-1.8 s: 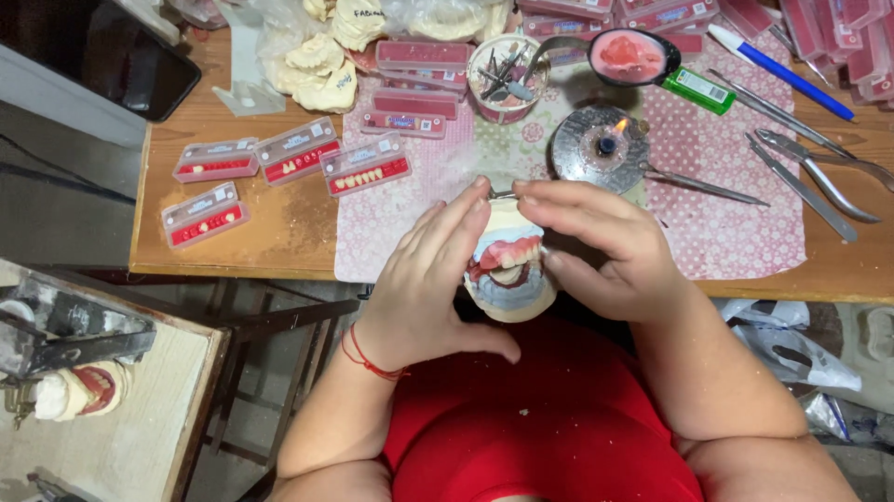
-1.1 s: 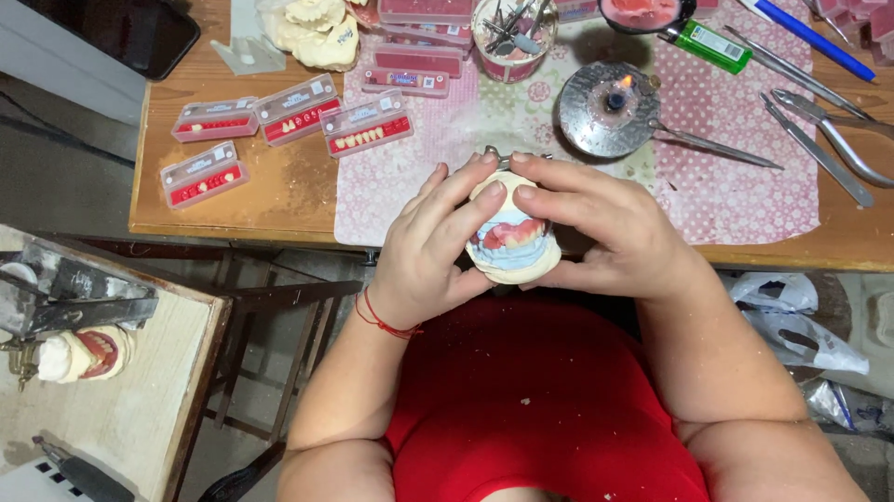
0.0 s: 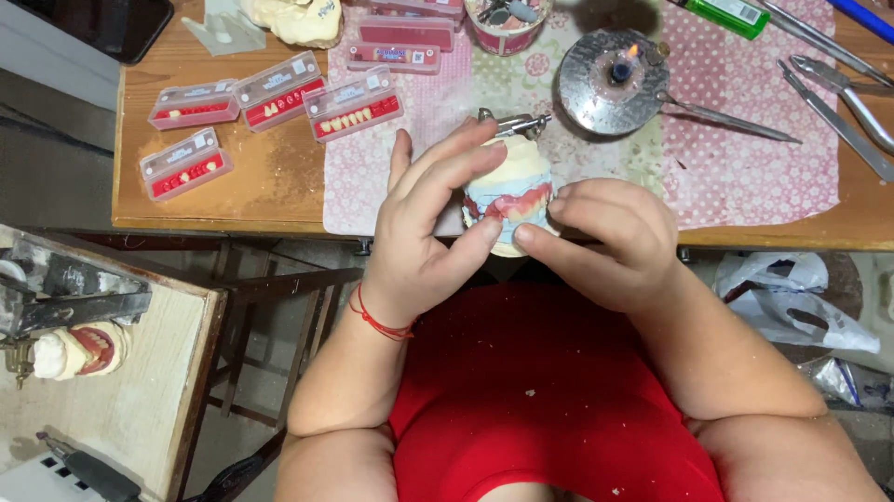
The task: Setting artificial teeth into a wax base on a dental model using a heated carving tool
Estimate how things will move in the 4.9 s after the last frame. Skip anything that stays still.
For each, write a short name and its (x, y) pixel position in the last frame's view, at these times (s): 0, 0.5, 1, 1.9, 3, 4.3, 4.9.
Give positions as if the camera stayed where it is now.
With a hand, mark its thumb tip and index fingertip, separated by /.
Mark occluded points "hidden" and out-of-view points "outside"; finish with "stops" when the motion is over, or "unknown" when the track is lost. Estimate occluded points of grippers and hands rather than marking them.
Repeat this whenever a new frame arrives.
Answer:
left hand: (496, 218)/(498, 160) (506, 211)/(502, 165) (507, 212)/(497, 167) (503, 216)/(495, 165) (504, 211)/(494, 168) (516, 197)/(505, 147) (423, 141)/(408, 110)
right hand: (527, 228)/(532, 228) (518, 228)/(531, 228) (524, 228)/(522, 232) (522, 233)/(528, 237) (525, 228)/(517, 234) (534, 242)/(535, 239) outside

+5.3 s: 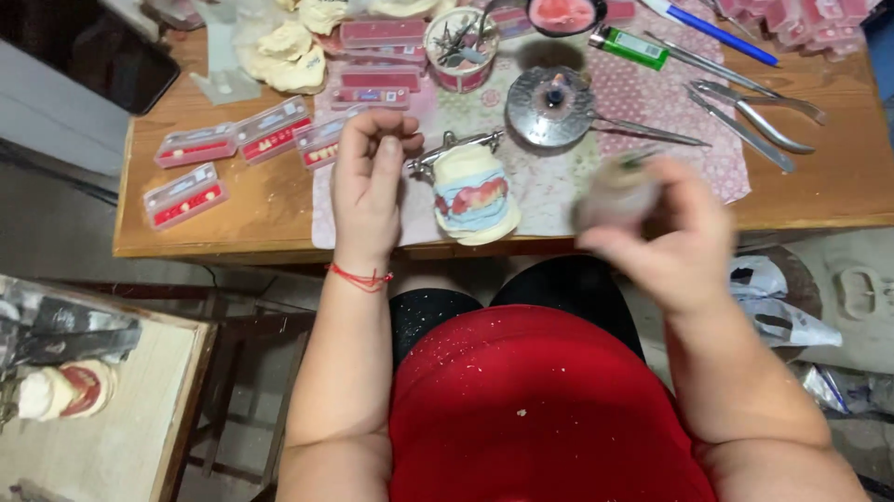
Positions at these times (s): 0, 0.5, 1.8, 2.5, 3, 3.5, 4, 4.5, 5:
translucent plastic bottle with nozzle: (617, 198) (550, 220) hidden hidden hidden hidden hidden hidden hidden
left hand: (392, 140)/(396, 122) (391, 140)/(394, 119) (420, 183)/(409, 131) (466, 203)/(451, 149) (466, 204)/(452, 150) (468, 207)/(455, 152) (472, 209)/(457, 155) (472, 211)/(456, 156) (473, 216)/(454, 154)
right hand: (595, 231)/(642, 171) (519, 257)/(559, 186) (772, 180)/(772, 180) (495, 236)/(490, 208) (495, 235)/(488, 206) (496, 231)/(488, 218) (494, 228)/(485, 218) (494, 233)/(486, 212) (499, 237)/(495, 206)

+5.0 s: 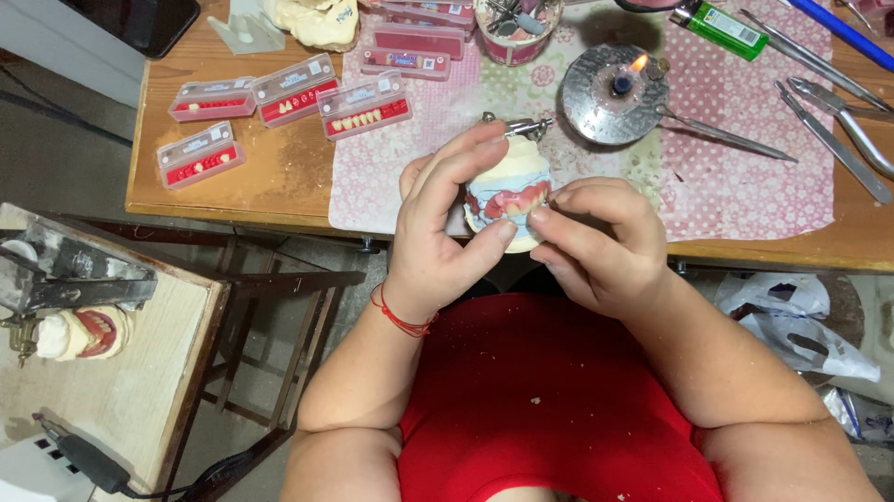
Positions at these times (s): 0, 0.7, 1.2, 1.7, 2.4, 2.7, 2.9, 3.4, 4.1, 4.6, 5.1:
left hand: (513, 224)/(502, 151) (459, 226)/(441, 133) (259, 169)/(222, 131) (71, 172)/(59, 151) (250, 109)/(239, 118) (265, 108)/(261, 121) (259, 100)/(259, 115) (227, 106)/(232, 122) (304, 418)/(298, 417) (286, 419)/(283, 421) (149, 442)/(145, 453)
right hand: (540, 250)/(541, 216) (583, 226)/(596, 209) (594, 269)/(627, 271) (304, 310)/(287, 286) (248, 220)/(287, 149) (257, 220)/(290, 139) (256, 216)/(285, 117) (261, 215)/(290, 143) (312, 416)/(314, 409) (302, 413)/(289, 412) (233, 434)/(238, 416)

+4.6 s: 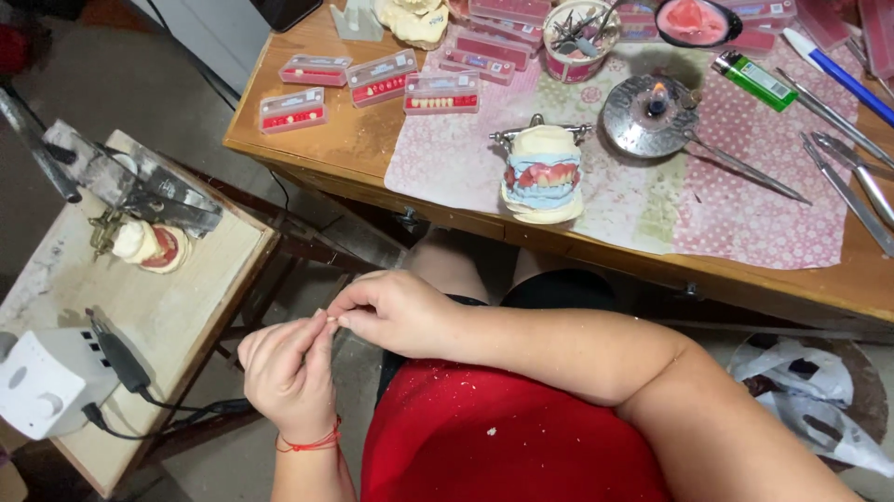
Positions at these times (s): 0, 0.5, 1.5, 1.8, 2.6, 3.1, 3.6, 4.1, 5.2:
small artificial tooth: (331, 319) hidden hidden hidden (209, 346) (211, 344) (215, 342) stops
dark rotary grinding handpiece: (120, 356) (120, 356) (180, 287) (225, 281) (298, 310) (305, 311) (311, 309) stops
left hand: (329, 317)/(326, 318) (209, 321)/(205, 327) (118, 379)/(126, 360) (120, 358)/(118, 357) (210, 343)/(208, 343) (211, 343)/(211, 343) stops
right hand: (341, 319)/(330, 317) (275, 333)/(282, 321) (161, 330)/(147, 302) (162, 304)/(192, 315) (230, 355)/(269, 327) (239, 350)/(277, 326) (247, 343)/(281, 320) (251, 342)/(283, 318) (243, 341)/(278, 328)

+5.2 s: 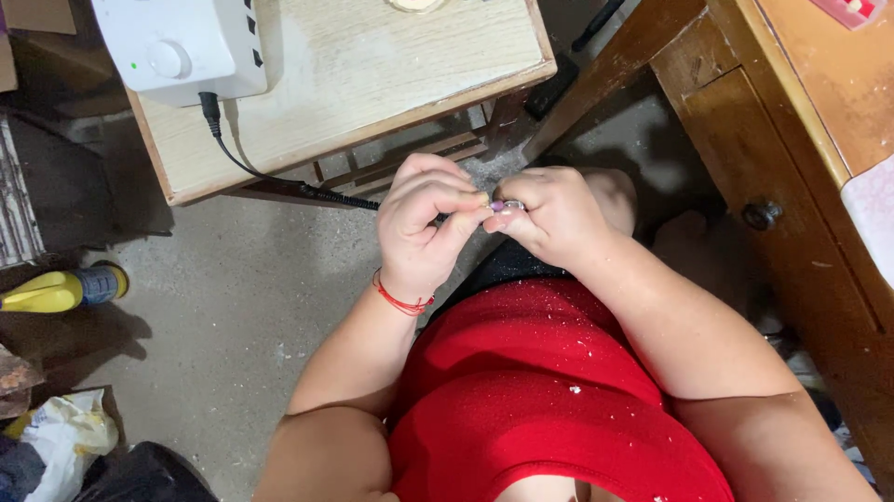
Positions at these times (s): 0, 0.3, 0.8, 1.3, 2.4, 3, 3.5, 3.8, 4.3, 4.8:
dark rotary grinding handpiece: (514, 206) (515, 204) (543, 186) (536, 191) (551, 135) (322, 34) stops
left hand: (489, 203)/(486, 200) (490, 205)/(485, 203) (486, 202)/(490, 200) (491, 214)/(495, 210) (349, 123)/(351, 108) (354, 118)/(348, 115) (385, 72)/(378, 67) (875, 114)/(841, 117) outside outside
right hand: (485, 208)/(509, 212) (483, 214)/(513, 209) (496, 205)/(498, 202) (504, 207)/(502, 208) (492, 168)/(518, 130) (577, 208)/(529, 145) outside outside outside outside

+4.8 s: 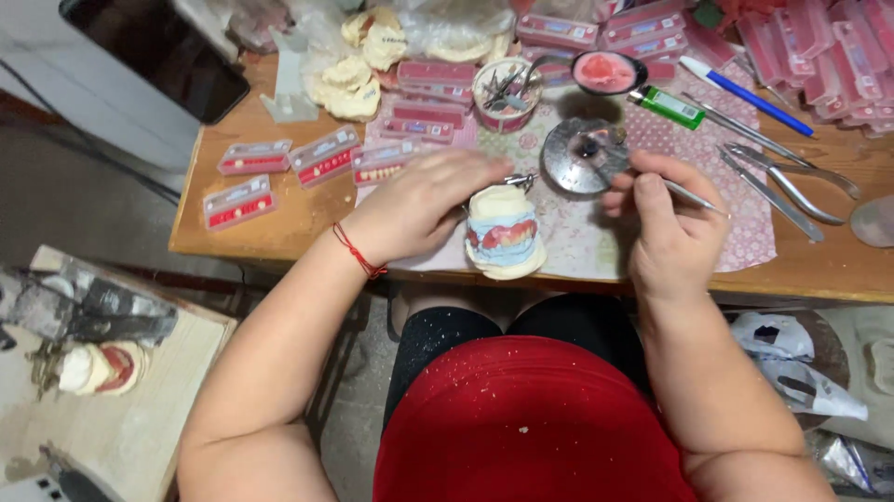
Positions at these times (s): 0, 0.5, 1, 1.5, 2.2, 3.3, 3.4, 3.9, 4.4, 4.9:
plaster dental model with pink wax on a hinged articulator: (503, 230) (508, 246) (504, 229) (530, 225) (532, 227) stops
metal wax carving tool: (673, 188) (576, 224) (578, 225) (658, 167) (668, 160) (656, 166) (663, 165) (595, 209) (581, 207) (567, 215)
left hand: (458, 203)/(503, 167) (485, 210)/(528, 175) (491, 194)/(491, 149) (520, 192)/(516, 135) (519, 192)/(522, 146) (515, 199)/(522, 163) (521, 197)/(523, 163) stops
right hand: (645, 174)/(634, 163) (510, 291)/(568, 252) (520, 284)/(574, 248) (646, 167)/(637, 147) (677, 162)/(636, 153) (665, 170)/(638, 167) (674, 169)/(644, 157) (563, 227)/(599, 235) (552, 222)/(586, 236) (540, 227)/(574, 239)

